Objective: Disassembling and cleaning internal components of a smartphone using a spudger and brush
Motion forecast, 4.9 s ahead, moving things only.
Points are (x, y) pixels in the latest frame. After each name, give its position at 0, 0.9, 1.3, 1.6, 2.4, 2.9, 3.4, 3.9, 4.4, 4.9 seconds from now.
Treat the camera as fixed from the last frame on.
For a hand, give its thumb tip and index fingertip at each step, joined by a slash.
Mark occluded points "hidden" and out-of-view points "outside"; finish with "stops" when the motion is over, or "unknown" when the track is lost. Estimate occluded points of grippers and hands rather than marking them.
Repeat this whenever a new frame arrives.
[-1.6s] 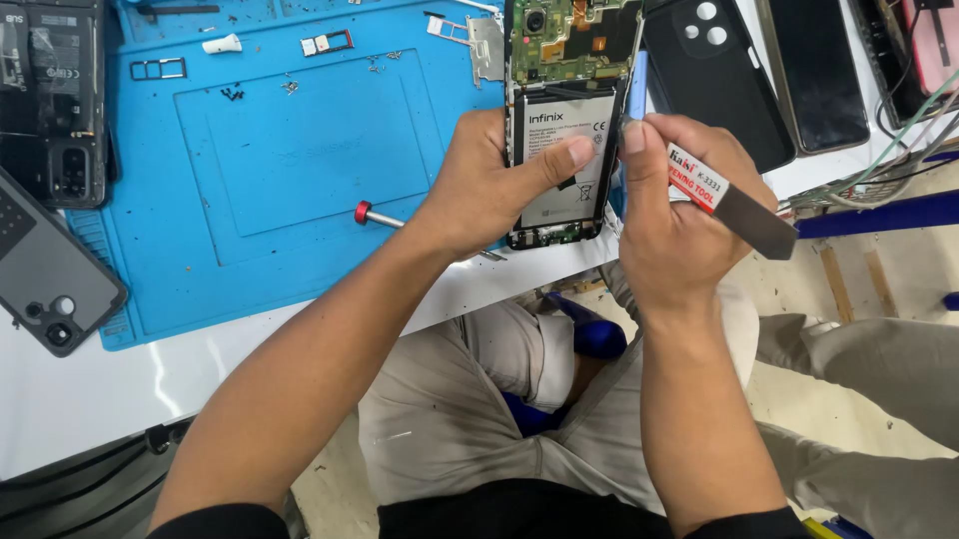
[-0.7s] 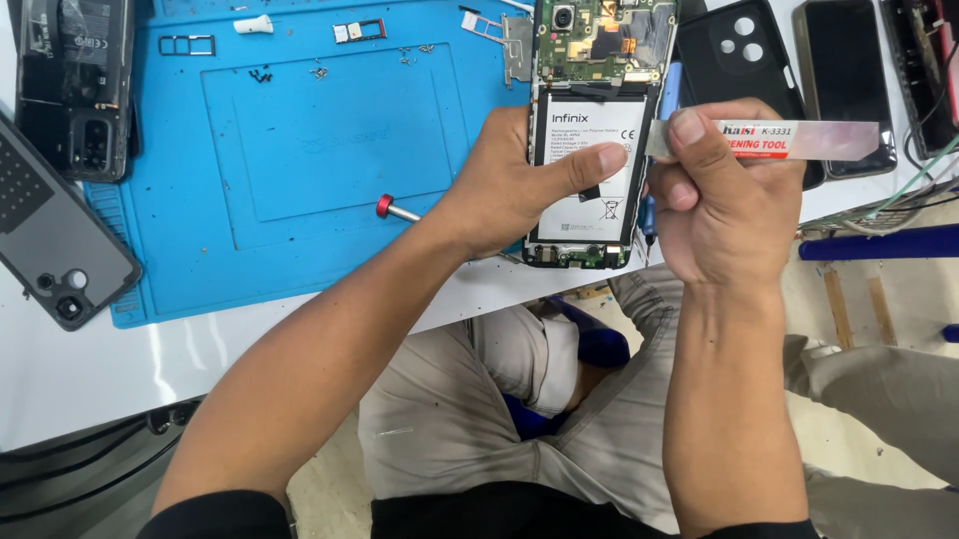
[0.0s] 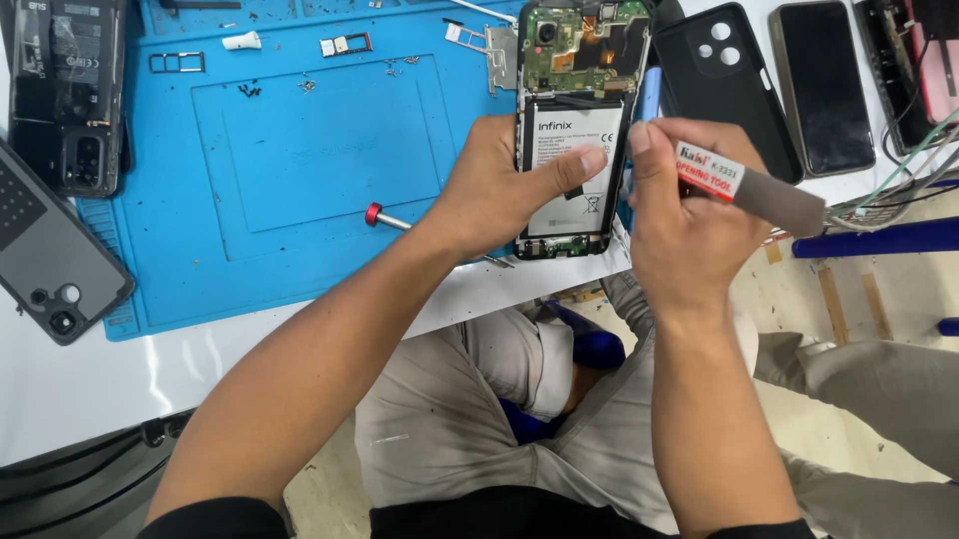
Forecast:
opened Infinix smartphone: (577, 132) (576, 143) (574, 133) (573, 122) (504, 86) (461, 61) (407, 46) (358, 14) (386, 40) (395, 32)
Kaisi metal opening tool: (725, 178) (726, 143) (752, 147) (726, 187) (845, 173) (688, 192) (672, 194) (660, 186) stops
silver screwdriver with red cap: (402, 226) (402, 226) (402, 226) (402, 226) (402, 226) (402, 226) (402, 226) (417, 237) (547, 194) (560, 175)
left hand: (598, 157)/(600, 144) (596, 164)/(609, 149) (594, 154)/(595, 149) (592, 144)/(597, 137) (551, 98)/(537, 80) (500, 57)/(472, 39) outside outside outside outside
right hand: (649, 127)/(657, 131) (663, 124)/(670, 140) (656, 117)/(668, 128) (662, 132)/(662, 123) (769, 176)/(806, 175) (684, 212)/(692, 210) (695, 213)/(684, 222) (451, 259)/(455, 226) (567, 221)/(574, 208) (580, 185)/(592, 174)

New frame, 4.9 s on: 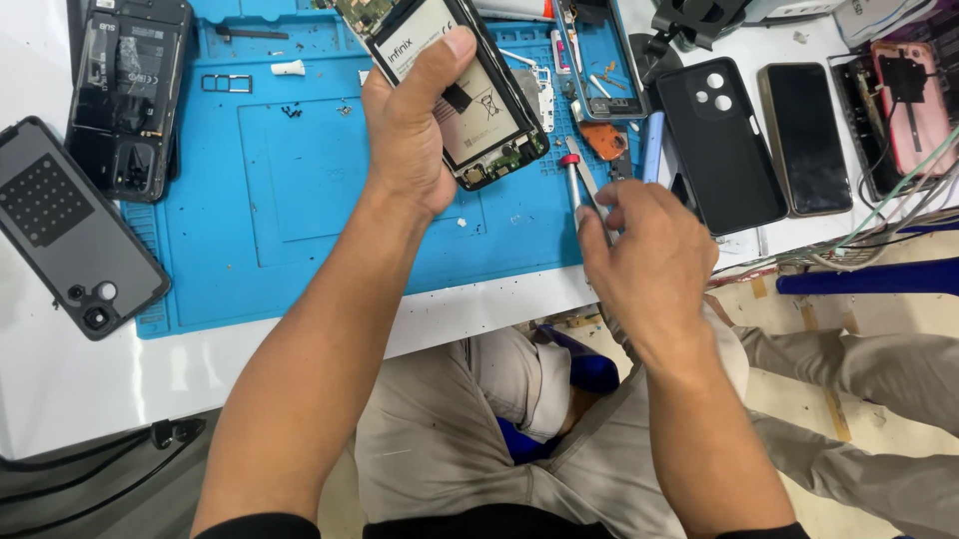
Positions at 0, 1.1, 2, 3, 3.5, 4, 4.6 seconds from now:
opened Infinix smartphone: (442, 72) (436, 64) (468, 75) (476, 81) (475, 84) (478, 85) (483, 87)
left hand: (465, 45)/(454, 41) (477, 52)/(467, 38) (509, 76)/(502, 60) (507, 76)/(504, 64) (494, 76)/(498, 70) (495, 77)/(497, 68) (467, 87)/(516, 59)
right hand: (591, 212)/(601, 203) (573, 93)/(593, 72) (550, 59)/(553, 60) (539, 67)/(541, 75) (532, 68)/(542, 73) (532, 72)/(541, 72) (566, 57)/(593, 76)

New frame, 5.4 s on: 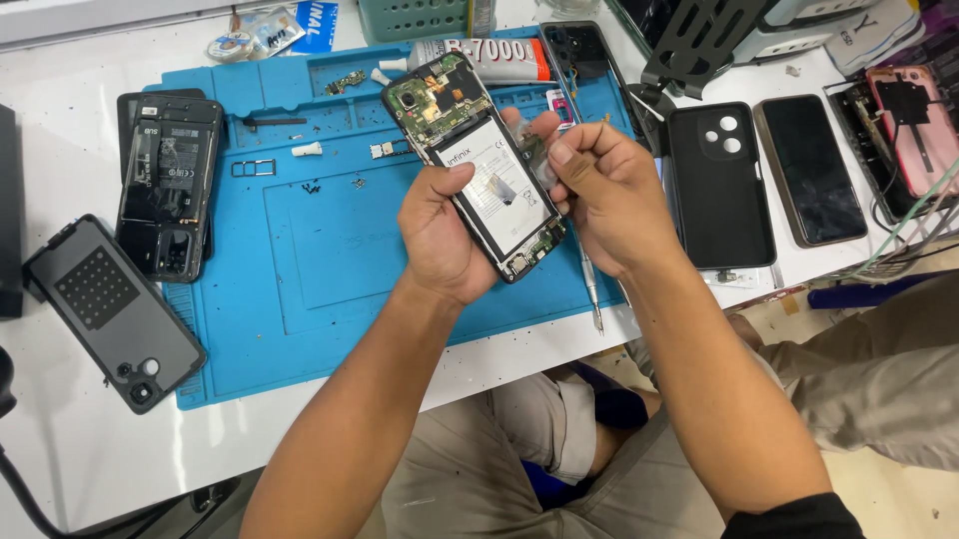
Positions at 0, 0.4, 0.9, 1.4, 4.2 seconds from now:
opened Infinix smartphone: (475, 166) (469, 161) (465, 164) (466, 165) (419, 162)
small clear plastic sheet: (536, 154) (530, 152) (526, 155) (526, 156) (458, 142)
left hand: (467, 169)/(516, 115) (461, 163)/(513, 103) (463, 161)/(507, 104) (466, 161)/(505, 103) (415, 149)/(429, 84)
right hand: (552, 148)/(560, 154) (555, 158)/(563, 157) (554, 172)/(561, 165) (554, 168)/(563, 163) (697, 179)/(669, 190)

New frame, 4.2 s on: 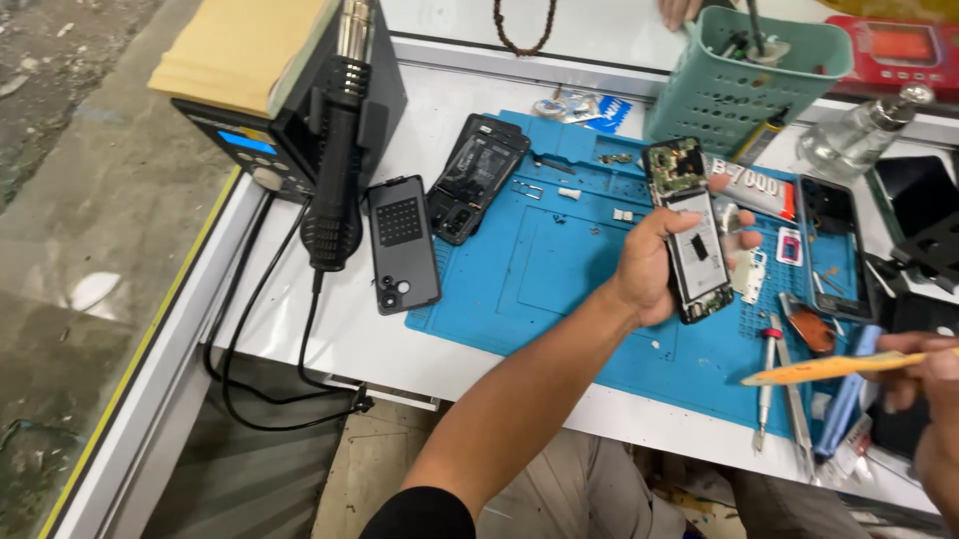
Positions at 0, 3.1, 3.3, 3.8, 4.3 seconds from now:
opened Infinix smartphone: (688, 229) (714, 236) (716, 239) stops
small clear plastic sheet: (730, 228) (757, 239) stops
left hand: (693, 219)/(728, 180) (724, 234)/(753, 197) (730, 234)/(761, 195) stops

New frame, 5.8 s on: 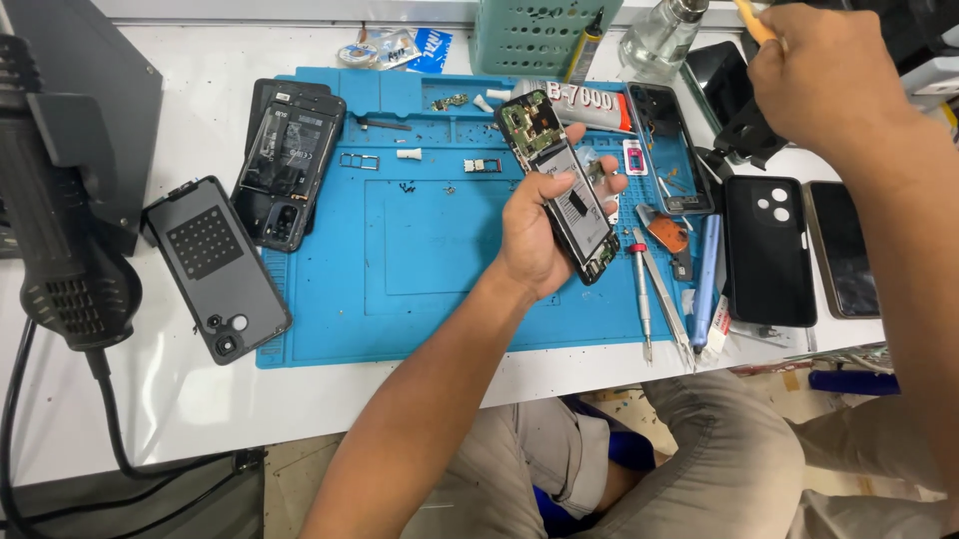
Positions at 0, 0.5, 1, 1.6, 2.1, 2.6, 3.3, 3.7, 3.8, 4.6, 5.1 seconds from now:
opened Infinix smartphone: (557, 186) (556, 184) (557, 185) (557, 184) (557, 185) (546, 179) (534, 172) stops
small clear plastic sheet: (596, 178) (595, 176) (596, 177) (595, 176) (595, 177) (583, 168) (574, 156) (573, 152) (571, 151) (577, 161) (583, 159)
yellow-orange toothbrush: (758, 27) (794, 14) (786, 19) (796, 14) (787, 18) (795, 72) (659, 210) (653, 215) (655, 214) (662, 209) (650, 207)
left hand: (567, 179)/(583, 128) (562, 177)/(580, 127) (564, 177)/(583, 129) (563, 178)/(583, 128) (561, 178)/(581, 128) (547, 164)/(569, 124) (524, 151)/(561, 114) (527, 152)/(559, 117) (527, 151)/(559, 116) (526, 152)/(564, 118) (530, 155)/(569, 119)
right hand: (784, 49)/(793, 64) (809, 31)/(812, 37) (803, 38)/(794, 34) (812, 27)/(815, 16) (808, 27)/(813, 15) (812, 90)/(802, 53) (708, 255)/(684, 213) (706, 261)/(680, 218) (705, 263)/(679, 219) (716, 262)/(690, 223) (712, 260)/(683, 220)

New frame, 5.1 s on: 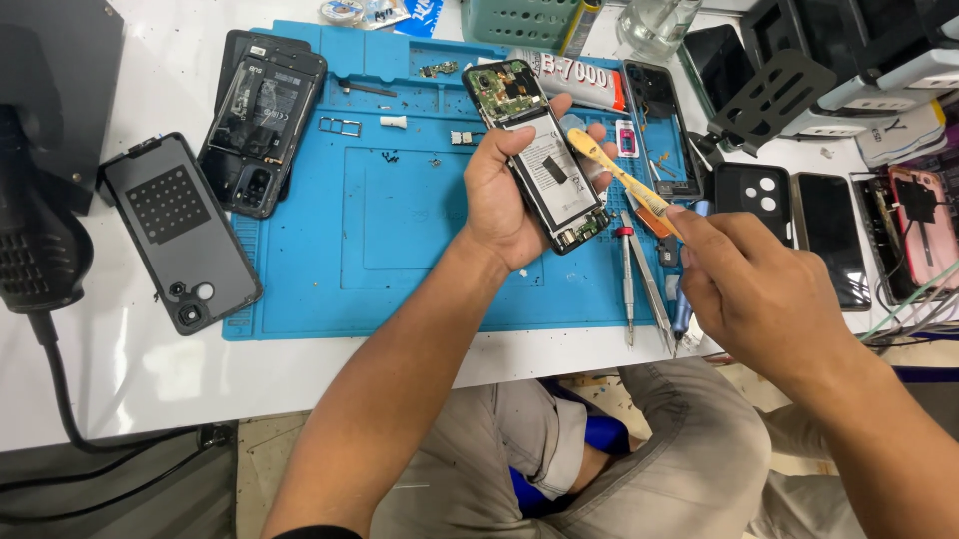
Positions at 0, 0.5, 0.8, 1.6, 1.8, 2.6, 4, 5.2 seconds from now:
small clear plastic sheet: (581, 144) (588, 165) (584, 154) (584, 143) (581, 135) (586, 148) (571, 140) (568, 136)
yellow-orange toothbrush: (649, 198) (647, 193) (645, 195) (648, 213) (647, 207) (769, 28) (717, 144) (642, 211)
right hand: (708, 254)/(682, 212) (706, 253)/(676, 211) (708, 249)/(679, 210) (700, 268)/(675, 222) (702, 261)/(677, 220) (785, 46)/(770, 20) (741, 191)/(744, 142) (683, 260)/(667, 217)

